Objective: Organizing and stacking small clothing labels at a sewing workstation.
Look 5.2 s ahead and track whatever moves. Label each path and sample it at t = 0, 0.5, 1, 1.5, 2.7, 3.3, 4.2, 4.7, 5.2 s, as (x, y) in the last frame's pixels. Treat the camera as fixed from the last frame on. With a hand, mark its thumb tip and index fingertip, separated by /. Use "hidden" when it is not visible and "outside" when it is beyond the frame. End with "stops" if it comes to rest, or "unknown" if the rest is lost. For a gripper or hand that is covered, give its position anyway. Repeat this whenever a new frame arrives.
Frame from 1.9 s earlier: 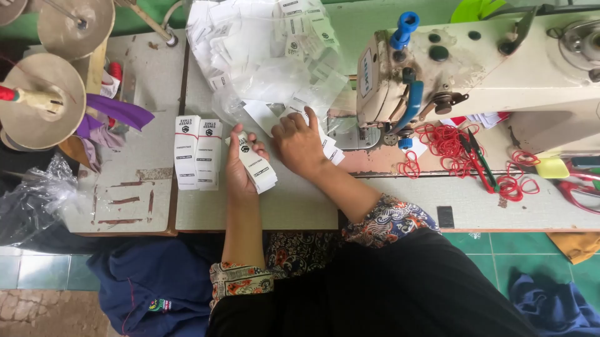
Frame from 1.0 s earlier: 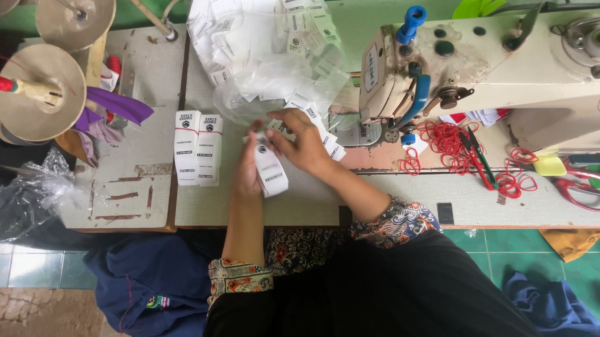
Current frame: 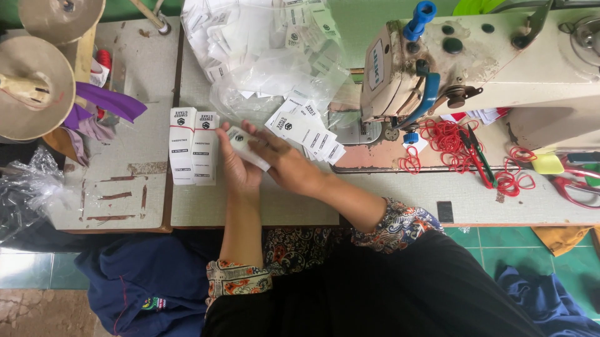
stack of white clothing labels: (247, 149) (257, 156) (257, 155) (264, 157) (254, 154) (259, 155) stops
left hand: (216, 132)/(229, 124) (230, 127)/(232, 121) (231, 127)/(233, 120) (252, 121)/(243, 112) (226, 127)/(235, 121) (245, 131)/(238, 121) stops
right hand: (263, 161)/(242, 141) (295, 145)/(292, 123) (295, 134)/(294, 132) (264, 141)/(263, 138) (294, 130)/(292, 115) (291, 141)/(293, 125) (299, 132)/(303, 116) (301, 130)/(302, 113) (302, 131)/(301, 120)

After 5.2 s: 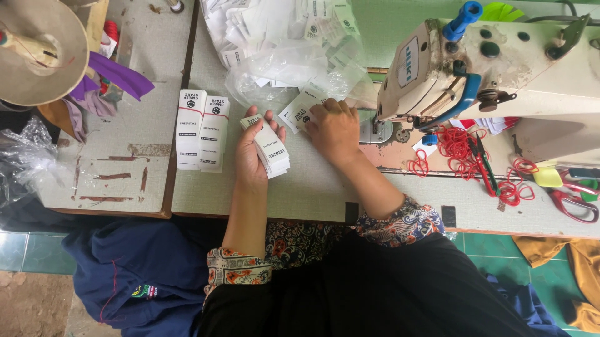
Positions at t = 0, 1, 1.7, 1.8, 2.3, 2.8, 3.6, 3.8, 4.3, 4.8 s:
stack of white clothing labels: (268, 146) (274, 148) (271, 151) (271, 150) (273, 150) stops
white printed clothing label: (314, 124) (293, 118) hidden hidden hidden hidden hidden hidden hidden hidden
small bunch of white labels: hidden hidden hidden hidden hidden (315, 125) (296, 123) stops
left hand: (260, 121)/(254, 110) (256, 114)/(262, 109) (253, 117)/(256, 109) (255, 117)/(257, 108) (259, 117)/(261, 109) (262, 117)/(262, 109) (291, 125)/(276, 113) (289, 125)/(274, 114) (290, 124)/(275, 112) (281, 120)/(271, 112)
right hand: (314, 124)/(314, 114) (295, 117)/(299, 103) (316, 128)/(325, 114) (316, 128)/(324, 114) (317, 127)/(320, 112) (319, 119)/(318, 113) (294, 119)/(292, 106) (293, 118)/(290, 105) stops

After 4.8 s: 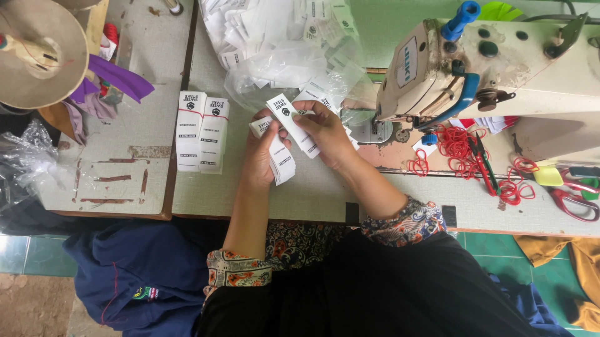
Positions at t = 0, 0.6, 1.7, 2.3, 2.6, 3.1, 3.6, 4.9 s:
stack of white clothing labels: (277, 154) (254, 143) (264, 142) (265, 152) (265, 152) (268, 153) (269, 152) (278, 156)
small bunch of white labels: hidden hidden hidden hidden hidden hidden (316, 124) (297, 129)
left hand: (280, 122)/(270, 114) (225, 120)/(230, 111) (242, 116)/(248, 111) (246, 118)/(248, 112) (248, 119)/(250, 113) (251, 121)/(252, 112) (253, 120)/(254, 111) (287, 124)/(270, 113)
right hand: (288, 120)/(287, 106) (256, 185)/(248, 136) (268, 163)/(255, 141) (314, 133)/(315, 108) (309, 126)/(305, 112) (319, 128)/(321, 112) (318, 129)/(321, 111) (297, 123)/(288, 109)

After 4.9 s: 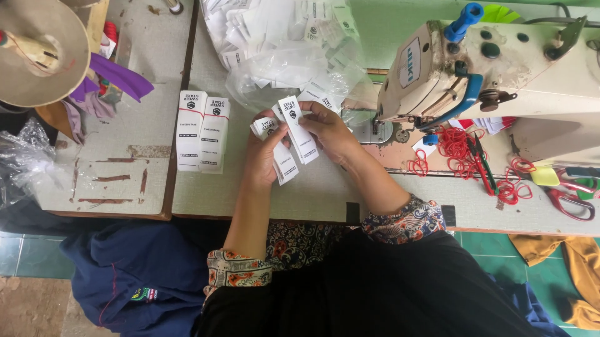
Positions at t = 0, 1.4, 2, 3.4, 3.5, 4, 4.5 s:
stack of white clothing labels: (278, 155) (277, 155) (275, 152) (265, 141) (265, 141) (265, 147) (265, 148)
small bunch of white labels: (298, 129) (288, 133) (282, 149) hidden hidden hidden hidden
left hand: (288, 124)/(271, 112) (265, 117)/(271, 108) (254, 119)/(254, 106) (237, 117)/(242, 110) stops
right hand: (298, 123)/(289, 109) (291, 127)/(290, 108) (276, 135)/(287, 101) (277, 165)/(260, 136) (274, 172)/(259, 140) (301, 120)/(304, 110) (323, 131)/(328, 114)

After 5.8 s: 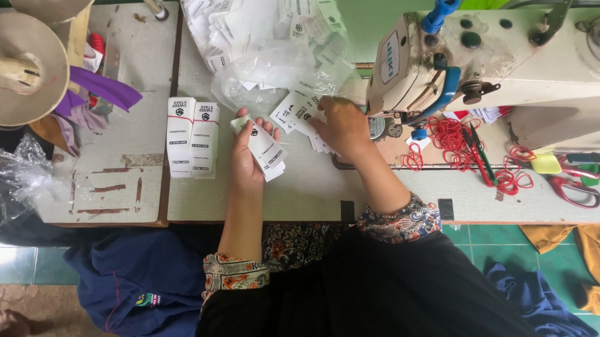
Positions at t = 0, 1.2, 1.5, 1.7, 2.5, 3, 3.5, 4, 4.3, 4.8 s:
stack of white clothing labels: (262, 148) (265, 151) (268, 158) (267, 153) (260, 149) (262, 151) (267, 153) (270, 158) stops
white printed clothing label: (309, 122) (304, 125) (267, 137) (267, 146) hidden hidden hidden hidden hidden hidden
small bunch of white labels: hidden hidden hidden hidden hidden (314, 127) (293, 121) (279, 136) (286, 129) (284, 141)
left hand: (249, 122)/(244, 112) (245, 121)/(249, 112) (246, 121)/(254, 108) (256, 124)/(251, 113) (235, 122)/(246, 112) (240, 123)/(250, 113) (252, 124)/(255, 113) (261, 122)/(255, 109) (263, 124)/(252, 111) (268, 126)/(261, 110)
right hand: (316, 121)/(321, 110) (307, 118)/(301, 115) (276, 138)/(270, 130) (273, 130)/(267, 114) (316, 128)/(314, 107) (316, 127)/(313, 121) (290, 115)/(293, 112) (275, 124)/(277, 123) (283, 115)/(281, 114) (279, 124)/(282, 117)

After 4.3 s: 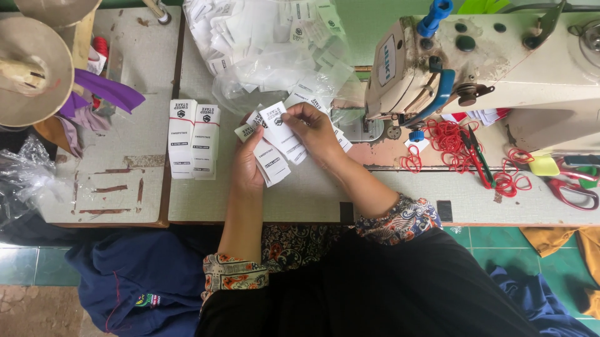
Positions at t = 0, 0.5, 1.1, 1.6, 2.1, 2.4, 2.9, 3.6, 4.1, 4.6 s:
stack of white clothing labels: (268, 158) (272, 160) (254, 151) (258, 144) (256, 150) (260, 151) (268, 156) (271, 157) (266, 150) (257, 150)
small bunch of white labels: hidden hidden hidden hidden (300, 128) (302, 125) (280, 125) (278, 128) (270, 146) hidden
left hand: (262, 127)/(252, 114) (267, 129)/(260, 113) (225, 124)/(229, 116) (235, 122)/(230, 113) (231, 124)/(238, 115) (242, 123)/(243, 114) (273, 126)/(256, 112) (274, 129)/(257, 112) (254, 123)/(244, 110) (250, 127)/(241, 116)
right hand: (281, 118)/(280, 117) (278, 127)/(281, 119) (266, 197)/(243, 132) (266, 171)/(258, 139) (315, 134)/(318, 117) (306, 121)/(305, 114) (285, 127)/(279, 114) (282, 129)/(276, 118) (272, 136)/(273, 127) (270, 178)/(258, 153)

